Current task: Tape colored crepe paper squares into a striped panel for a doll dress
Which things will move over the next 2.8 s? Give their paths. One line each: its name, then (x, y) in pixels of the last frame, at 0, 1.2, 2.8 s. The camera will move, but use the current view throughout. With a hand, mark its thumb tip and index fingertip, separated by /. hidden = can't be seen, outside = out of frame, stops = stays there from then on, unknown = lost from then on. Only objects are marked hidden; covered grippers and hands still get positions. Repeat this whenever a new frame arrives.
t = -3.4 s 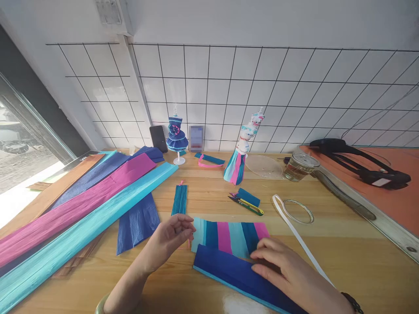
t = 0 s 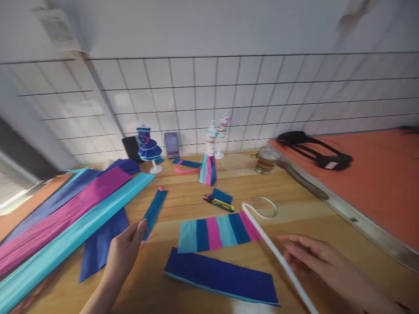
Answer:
white tape roll with loose strip: (261, 208) (271, 239) (273, 237)
left hand: (149, 222)/(148, 234) (239, 296)/(218, 248) (187, 288)/(196, 293)
right hand: (298, 244)/(287, 241) (284, 265)/(264, 257) (275, 258)/(275, 262)

